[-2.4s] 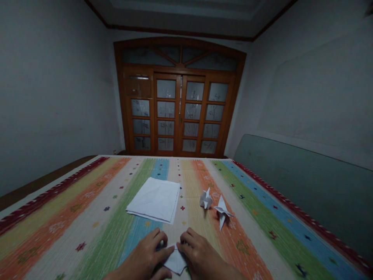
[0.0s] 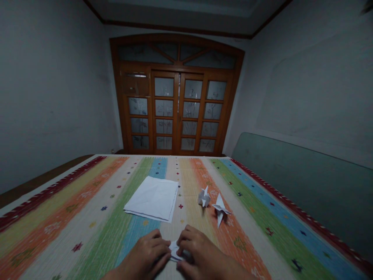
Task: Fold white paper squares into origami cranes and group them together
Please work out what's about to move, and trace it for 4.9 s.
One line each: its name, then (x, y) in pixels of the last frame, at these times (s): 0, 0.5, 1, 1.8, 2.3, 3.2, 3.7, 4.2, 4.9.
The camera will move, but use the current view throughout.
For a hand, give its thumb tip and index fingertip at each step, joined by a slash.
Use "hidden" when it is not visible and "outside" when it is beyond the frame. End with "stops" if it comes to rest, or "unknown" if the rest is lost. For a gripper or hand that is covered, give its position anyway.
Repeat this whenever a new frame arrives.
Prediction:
white folded paper crane: (175, 251) (175, 252) (174, 252) (174, 253) (172, 243) (172, 248) (173, 250) (174, 254) (177, 254)
left hand: (168, 254)/(173, 259) (169, 245)/(175, 249) (164, 245)/(169, 245) (159, 250)/(165, 248) (162, 248)/(166, 247) (166, 253)/(169, 255) (168, 250)/(169, 255) (168, 247)/(173, 252) (164, 250)/(173, 251)
right hand: (181, 263)/(178, 261) (181, 243)/(174, 243) (180, 242)/(174, 242) (183, 251)/(179, 243) (187, 247)/(180, 248) (179, 258)/(173, 256) (181, 260)/(172, 254) (183, 255)/(173, 250) (182, 244)/(178, 243)

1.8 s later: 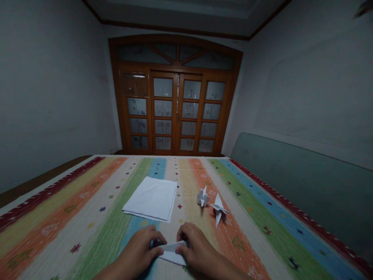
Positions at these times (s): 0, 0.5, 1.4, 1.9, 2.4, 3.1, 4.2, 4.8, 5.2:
white folded paper crane: (173, 253) (171, 243) (171, 248) (172, 250) (172, 254) (175, 254) (171, 240) stops
left hand: (157, 251)/(164, 248) (161, 248)/(165, 247) (165, 253)/(168, 255) (167, 250)/(168, 255) (166, 247)/(172, 252) (163, 251)/(171, 251) (162, 229)/(162, 223) (173, 238)/(167, 224) (172, 239)/(168, 231)
right hand: (182, 251)/(178, 243) (185, 247)/(179, 247) (177, 258)/(171, 256) (180, 259)/(170, 253) (181, 255)/(171, 250) (181, 244)/(176, 243) (178, 244)/(175, 241) (172, 240)/(181, 238) (170, 241)/(175, 238)

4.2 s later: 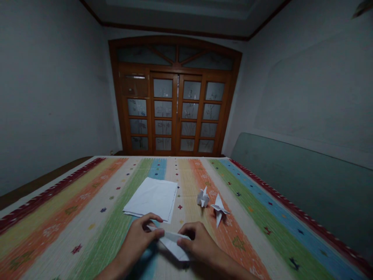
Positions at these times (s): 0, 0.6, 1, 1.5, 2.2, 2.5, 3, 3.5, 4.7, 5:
white folded paper crane: (171, 241) (175, 244) (174, 242) (171, 241) (172, 244) (173, 247) (174, 249) (173, 237) (172, 242) (172, 243)
left hand: (163, 229)/(162, 224) (174, 238)/(168, 225) (173, 239)/(168, 232) (171, 241)/(170, 237) (169, 245)/(170, 236) (172, 242)/(172, 240) (175, 240)/(171, 239) (171, 241)/(172, 229) (169, 262)/(178, 258) (170, 268)/(177, 267)
right hand: (179, 245)/(176, 242) (173, 241)/(181, 239) (170, 242)/(176, 238) (172, 242)/(175, 232) (174, 244)/(174, 243) (176, 244)/(173, 251) (176, 241)/(173, 251) (174, 240)/(174, 230) (180, 254)/(178, 262) (183, 265)/(176, 266)

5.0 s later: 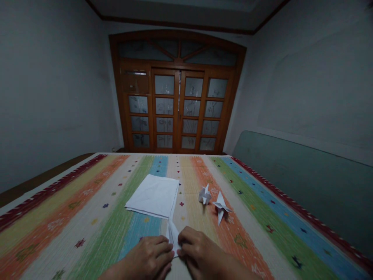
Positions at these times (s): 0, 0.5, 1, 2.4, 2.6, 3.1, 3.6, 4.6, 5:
left hand: (172, 263)/(179, 263) (170, 248)/(177, 245) (170, 257)/(181, 231) (164, 247)/(171, 234) (165, 244)/(172, 237) (167, 245)/(176, 247) (167, 243)/(175, 246) (170, 240)/(174, 245) (169, 243)/(175, 247)
right hand: (185, 261)/(178, 261) (179, 254)/(177, 250) (177, 254)/(176, 251) (179, 252)/(174, 235) (177, 252)/(175, 240) (182, 245)/(176, 241) (179, 242)/(175, 243) (181, 245)/(176, 240) (182, 249)/(178, 231)

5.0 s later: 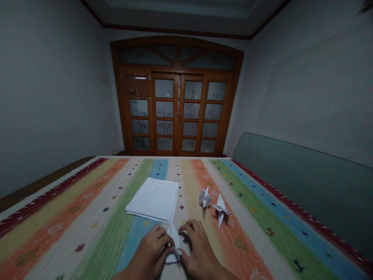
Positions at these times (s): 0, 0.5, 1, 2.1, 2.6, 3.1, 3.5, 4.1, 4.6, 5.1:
left hand: (169, 247)/(175, 252) (166, 260)/(169, 237) (171, 250)/(168, 228) (176, 258)/(169, 234) (176, 259)/(169, 237) (175, 254)/(166, 234) (178, 255)/(169, 237) (178, 256)/(169, 238) (176, 252)/(167, 236) (176, 253)/(167, 236)
right hand: (182, 253)/(178, 235) (184, 256)/(177, 240) (174, 252)/(177, 242) (186, 244)/(180, 234) (189, 245)/(179, 245) (184, 239)/(180, 244) (179, 241)/(180, 240) (178, 237)/(181, 243) (183, 235)/(178, 240) (179, 236)/(179, 244)

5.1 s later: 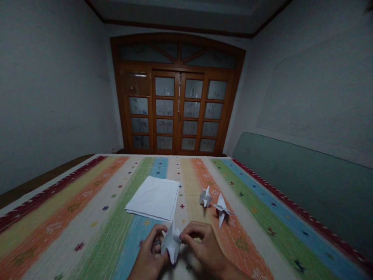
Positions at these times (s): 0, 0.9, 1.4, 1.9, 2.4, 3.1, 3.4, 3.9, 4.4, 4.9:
white folded paper crane: (171, 243) (171, 244) (171, 243) (172, 245) (175, 240) (176, 244) (177, 248) (176, 247) (177, 246) (174, 240)
left hand: (176, 252)/(167, 235) (177, 252)/(168, 237) (176, 250)/(170, 237) (175, 252)/(169, 240) (173, 250)/(172, 233) (171, 248)/(175, 234) (173, 252)/(178, 239) (171, 252)/(177, 237) (172, 251)/(178, 237) (171, 246)/(172, 233)
right hand: (180, 236)/(179, 243) (179, 241)/(177, 235) (179, 241)/(175, 240) (178, 239)/(177, 241) (180, 235)/(178, 223) (187, 230)/(184, 232) (191, 231)/(185, 237) (185, 234)/(182, 236) (181, 233)/(182, 228) (187, 223)/(184, 219)

